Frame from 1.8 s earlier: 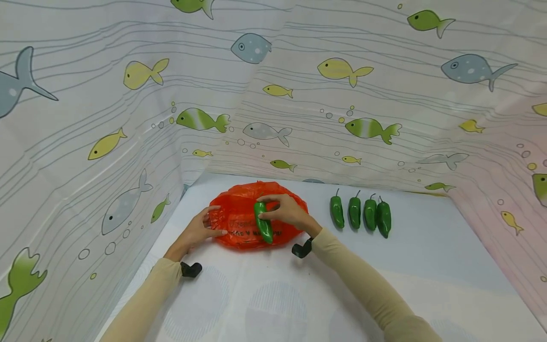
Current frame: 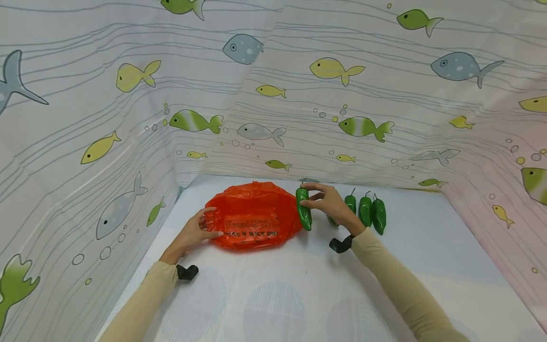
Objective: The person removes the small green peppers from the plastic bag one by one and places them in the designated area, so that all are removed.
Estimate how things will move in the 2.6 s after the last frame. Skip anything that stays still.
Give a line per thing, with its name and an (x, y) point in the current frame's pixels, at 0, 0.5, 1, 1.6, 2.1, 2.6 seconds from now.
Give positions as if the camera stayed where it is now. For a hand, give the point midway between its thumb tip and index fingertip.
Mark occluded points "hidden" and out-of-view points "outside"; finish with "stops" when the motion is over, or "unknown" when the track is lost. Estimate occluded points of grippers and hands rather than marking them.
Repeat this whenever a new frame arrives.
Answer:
small green pepper: (303, 209) (322, 208) (340, 206) (360, 208) (377, 210) (388, 211)
right hand: (296, 196) (315, 195) (335, 193) (357, 194) (375, 197) (386, 198)

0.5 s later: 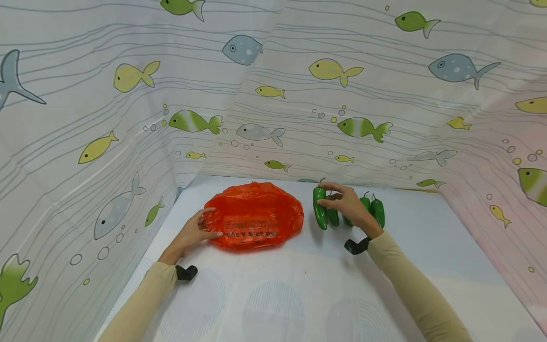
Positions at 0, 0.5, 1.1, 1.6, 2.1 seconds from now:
small green pepper: (320, 208) (339, 206) (359, 208) (375, 210) (387, 211)
right hand: (314, 195) (334, 193) (355, 194) (374, 197) (385, 198)

